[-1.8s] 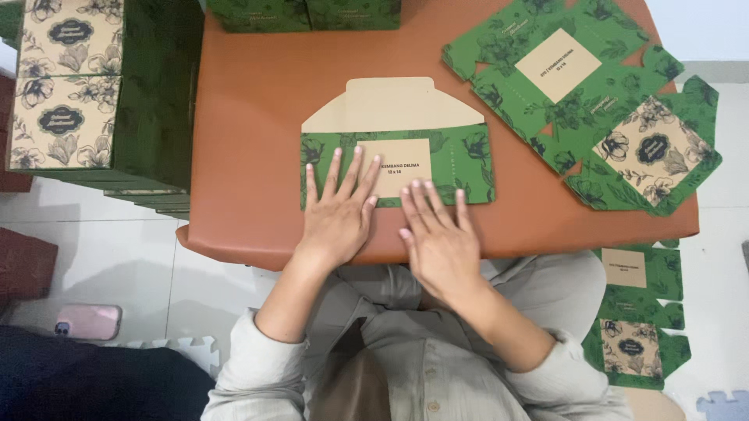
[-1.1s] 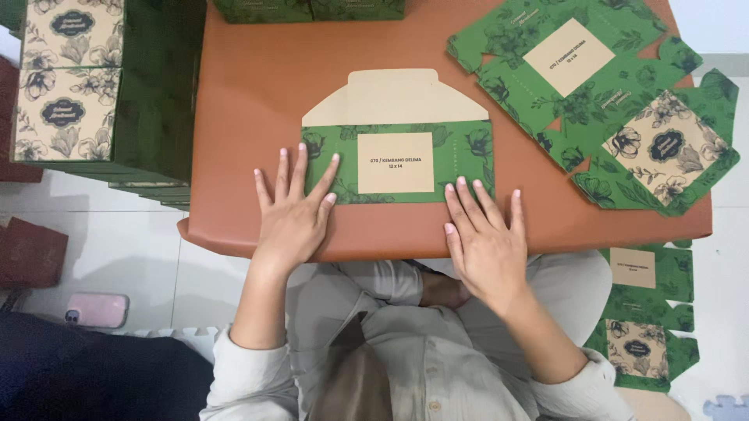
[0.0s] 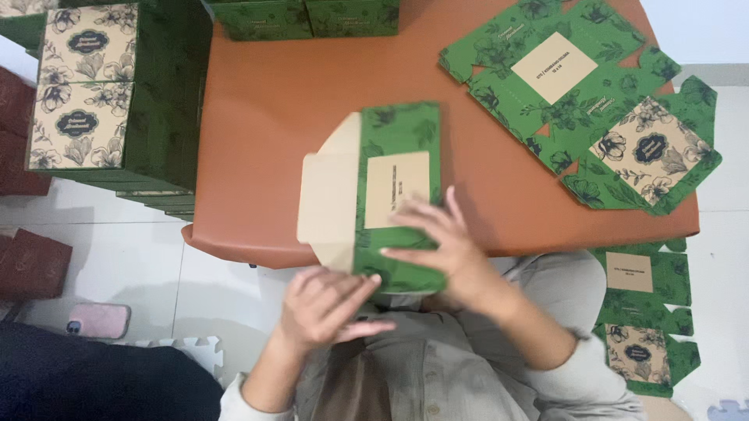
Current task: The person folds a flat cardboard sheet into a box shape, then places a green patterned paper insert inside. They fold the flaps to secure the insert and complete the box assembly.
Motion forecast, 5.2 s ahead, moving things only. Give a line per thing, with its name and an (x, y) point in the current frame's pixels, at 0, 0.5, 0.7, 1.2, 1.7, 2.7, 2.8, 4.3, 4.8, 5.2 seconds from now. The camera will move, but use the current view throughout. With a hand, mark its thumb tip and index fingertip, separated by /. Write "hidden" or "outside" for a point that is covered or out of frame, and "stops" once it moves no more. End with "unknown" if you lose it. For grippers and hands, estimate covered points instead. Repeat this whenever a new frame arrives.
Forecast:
green floral cardboard box blank: (377, 196) (385, 176) (380, 177) (396, 165) (393, 178) (401, 152) (400, 151) (399, 151) (401, 152) (405, 156)
left hand: (397, 324)/(373, 279) (363, 244)/(366, 231) (395, 258)/(398, 229) (368, 257)/(392, 243) (407, 271)/(414, 261) (346, 187)/(334, 166) (344, 183)/(328, 153) (369, 223)/(379, 198) (356, 207)/(342, 161) (370, 199)/(327, 117)
right hand: (415, 259)/(384, 254) (534, 153)/(510, 115) (427, 222)/(426, 159) (478, 110)/(496, 78) (445, 290)/(410, 224) (432, 160)/(434, 91) (433, 164)/(443, 78) (454, 230)/(454, 198) (439, 150)/(455, 106) (442, 134)/(441, 112)

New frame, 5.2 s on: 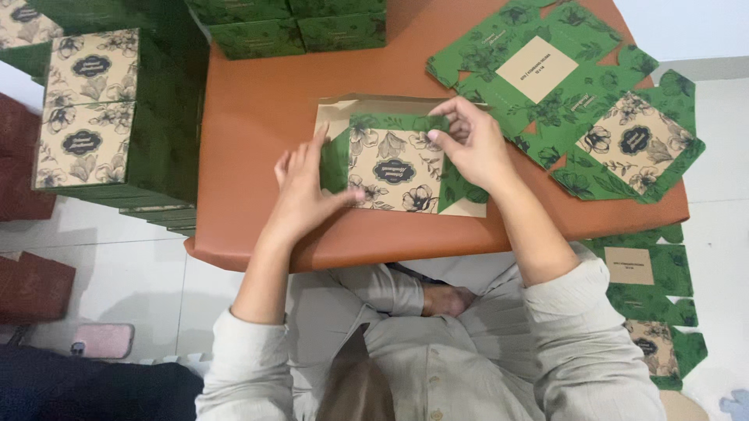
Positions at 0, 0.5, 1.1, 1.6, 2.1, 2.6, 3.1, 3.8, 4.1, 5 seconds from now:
green floral cardboard box blank: (399, 158) (397, 166) (396, 157) (393, 161) (394, 158) (395, 158) (395, 157) (396, 172) (394, 180) (342, 81)
left hand: (367, 201)/(323, 125) (363, 139)/(363, 127) (330, 238)/(328, 242) (345, 247)/(341, 248) (348, 250)/(358, 245) (359, 268)/(365, 239) (354, 262)/(364, 236) (324, 210)/(316, 187) (341, 222)/(325, 199) (291, 225)/(179, 181)
right hand: (434, 136)/(432, 115) (429, 142)/(428, 130) (412, 250)/(414, 254) (404, 255)/(403, 254) (402, 253)/(385, 246) (397, 269)/(388, 243) (414, 266)/(402, 243) (444, 138)/(435, 143) (428, 161)/(428, 158) outside

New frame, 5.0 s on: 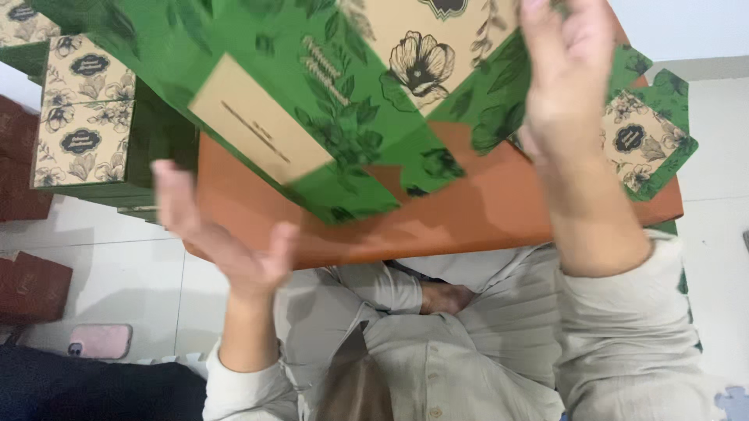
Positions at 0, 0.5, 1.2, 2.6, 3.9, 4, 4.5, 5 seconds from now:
green floral cardboard box blank: (339, 82) (407, 113) (395, 149) (382, 156) (373, 141) (359, 129) (270, 115) (262, 130)
left hand: (290, 224)/(179, 180) (416, 236)/(368, 152) (410, 192)/(412, 162) (402, 154)/(410, 122) (341, 113)/(335, 68) (308, 97)/(309, 49) (156, 75)/(163, 3) (138, 93)/(138, 37)
right hand: outside (509, 115)/(508, 126) (460, 164)/(474, 120) (418, 133)/(419, 107) (481, 165)/(480, 129) (462, 165)/(473, 122) (386, 151)/(397, 113) (363, 168)/(375, 125)

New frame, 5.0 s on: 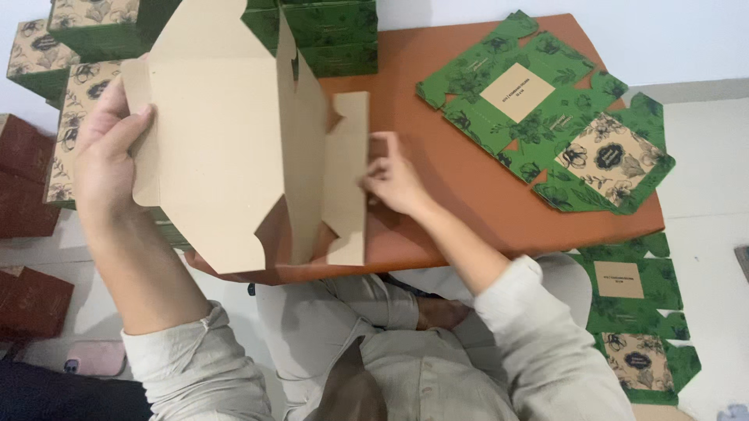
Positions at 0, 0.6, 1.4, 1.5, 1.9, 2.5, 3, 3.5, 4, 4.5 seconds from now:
green floral cardboard box blank: (263, 146) (376, 187) (357, 169) (357, 169) (350, 167) (350, 163) (346, 165) (345, 165) (339, 168) (348, 163)
left hand: (152, 111)/(155, 63) (302, 101)/(295, 63) (308, 266)/(305, 240) (297, 263)/(264, 244) (330, 264)/(304, 248) (302, 244)/(270, 222) (312, 256)/(266, 213) (277, 180)/(274, 151) (290, 208)/(277, 170) (319, 256)/(289, 191)
right hand: (358, 182)/(370, 142) (459, 253)/(448, 235) (440, 248)/(430, 225) (454, 246)/(450, 226) (444, 244)/(440, 238) (432, 254)/(434, 223) (405, 260)/(402, 232) (401, 251)/(396, 247) (398, 250)/(396, 247) (399, 243)/(394, 241)

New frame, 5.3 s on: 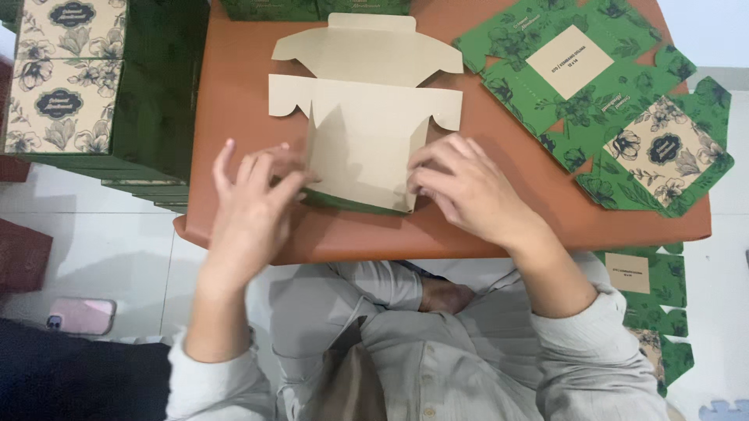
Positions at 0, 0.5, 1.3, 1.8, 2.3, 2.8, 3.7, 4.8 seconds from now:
green floral cardboard box blank: (364, 126) (359, 133) (350, 130) (348, 134) (348, 132) (358, 123) (361, 128) (356, 118)
left hand: (301, 199)/(312, 182) (390, 224)/(373, 206) (357, 207)/(350, 211) (349, 205)/(345, 212) (353, 205)/(350, 206) (350, 205)/(348, 195) (348, 214)/(342, 210) (341, 210)/(331, 204)
right hand: (417, 187)/(420, 190) (387, 199)/(387, 199) (378, 182)/(382, 175) (373, 193)/(377, 189) (374, 196)/(379, 191) (380, 190)/(376, 191) (380, 195)/(379, 201) (368, 196)/(358, 193)

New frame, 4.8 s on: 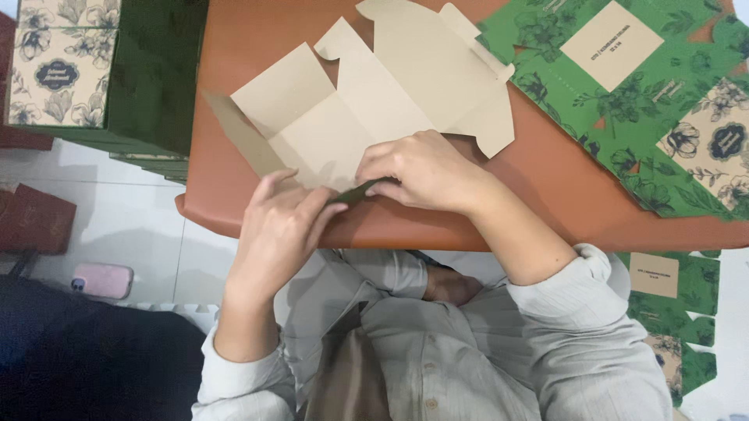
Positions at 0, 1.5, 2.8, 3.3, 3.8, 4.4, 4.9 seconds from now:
green floral cardboard box blank: (360, 108) (360, 107) (354, 108) (343, 110) (339, 140) (346, 121) (343, 142)
left hand: (340, 207)/(330, 200) (326, 211)/(331, 181) (332, 191)/(322, 195) (293, 208)/(294, 208) (346, 287)/(328, 230) (382, 198)/(383, 196) (410, 192)/(417, 190)
right hand: (371, 192)/(361, 189) (356, 178)/(362, 180) (376, 181)/(362, 172) (384, 167)/(374, 169) (476, 162)/(470, 167) (422, 222)/(415, 223) (425, 196)/(437, 197)

